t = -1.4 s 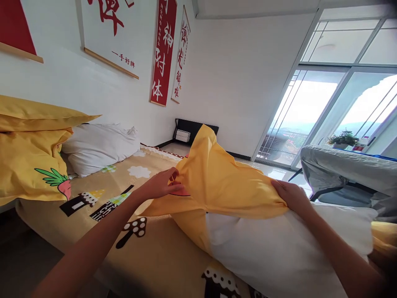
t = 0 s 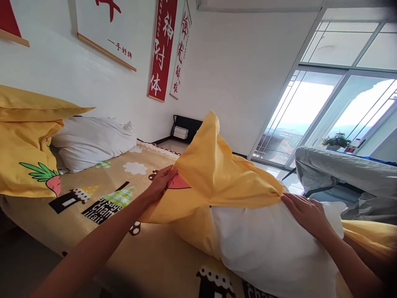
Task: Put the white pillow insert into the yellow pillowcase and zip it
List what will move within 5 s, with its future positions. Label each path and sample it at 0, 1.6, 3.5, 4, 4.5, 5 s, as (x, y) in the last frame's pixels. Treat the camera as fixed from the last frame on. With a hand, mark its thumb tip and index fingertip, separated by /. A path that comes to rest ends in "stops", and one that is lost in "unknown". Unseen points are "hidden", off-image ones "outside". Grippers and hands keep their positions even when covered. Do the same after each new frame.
yellow pillowcase with rabbit and carrot print: (208, 178) (174, 203) (185, 190) (174, 219) (172, 215) (179, 215)
white pillow insert with dark patch: (273, 242) (224, 197) (260, 188) (251, 216) stops
left hand: (178, 169)/(181, 170) (144, 192)/(138, 196) (128, 138)/(125, 136) unknown
right hand: (282, 197)/(279, 195) (257, 215)/(262, 210) (243, 209)/(256, 213) (245, 246)/(241, 239) (214, 236)/(216, 245) (228, 219)/(234, 233)

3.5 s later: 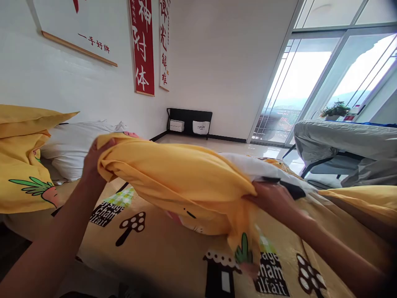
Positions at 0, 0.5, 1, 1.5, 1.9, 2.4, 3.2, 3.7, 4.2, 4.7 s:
yellow pillowcase with rabbit and carrot print: (180, 182) (176, 211) (172, 208) (180, 207) (166, 210) (157, 199) (151, 202) (162, 190) (180, 167) (169, 183)
white pillow insert with dark patch: (254, 170) (246, 199) (246, 199) (246, 199) (244, 210) (235, 215) (243, 236) (265, 243) (255, 231) (245, 219)
right hand: (242, 193)/(255, 195) (247, 226)/(243, 220) (215, 222)/(218, 230) (227, 205)/(235, 216) (211, 234)/(225, 243) (212, 243)/(214, 251) (240, 205)/(232, 194) (225, 218)/(209, 203) unknown

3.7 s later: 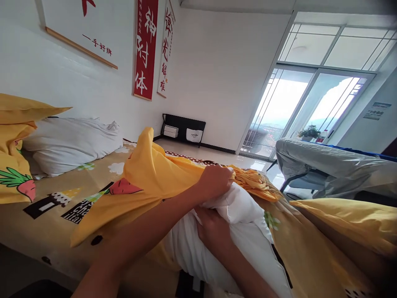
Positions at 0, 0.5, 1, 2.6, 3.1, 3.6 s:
yellow pillowcase with rabbit and carrot print: (146, 189) (166, 170) (154, 183) (152, 227) (158, 222) (166, 221)
white pillow insert with dark patch: (223, 232) (217, 223) (212, 213) (232, 238) (240, 247) (235, 229)
left hand: (230, 177)/(227, 180) (199, 198)/(196, 198) (190, 225)/(189, 219) (109, 180)/(107, 191) (120, 168)/(118, 180) (129, 172)/(124, 179)

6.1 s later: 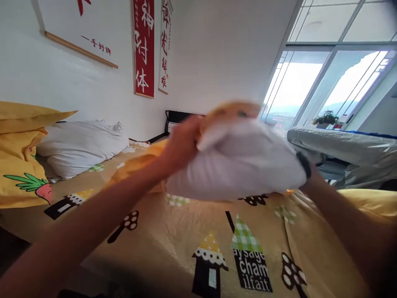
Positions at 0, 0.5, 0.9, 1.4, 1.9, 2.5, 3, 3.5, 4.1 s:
yellow pillowcase with rabbit and carrot print: (152, 164) (159, 177) (165, 189) (175, 209) (171, 220) (143, 198) (117, 179) (126, 169) (124, 175)
white pillow insert with dark patch: (236, 164) (228, 157) (223, 154) (217, 149) (215, 149) (216, 142) (194, 200) (201, 205) (194, 209)

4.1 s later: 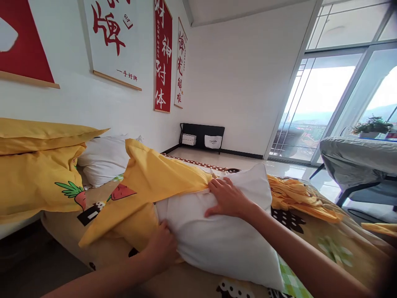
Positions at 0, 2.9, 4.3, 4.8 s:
yellow pillowcase with rabbit and carrot print: (146, 189) (182, 189) (179, 182) (183, 210)
white pillow insert with dark patch: (217, 232) (225, 244) (190, 238) (190, 238)
left hand: (177, 256)/(167, 252) (215, 186)/(217, 188) (134, 190)/(132, 197) (134, 227)/(136, 236)
right hand: (203, 216)/(210, 192) (253, 263)/(240, 244) (231, 174)/(235, 182) (246, 246)/(244, 257)

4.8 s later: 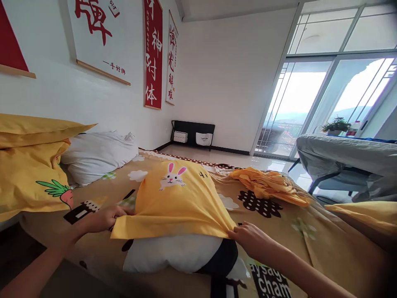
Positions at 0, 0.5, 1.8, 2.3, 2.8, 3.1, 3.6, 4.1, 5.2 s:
yellow pillowcase with rabbit and carrot print: (177, 203) hidden (149, 157) (183, 176) stops
white pillow insert with dark patch: (180, 252) (180, 252) (197, 169) (187, 196) (186, 202) (187, 203) (184, 201) (186, 199) (182, 201)

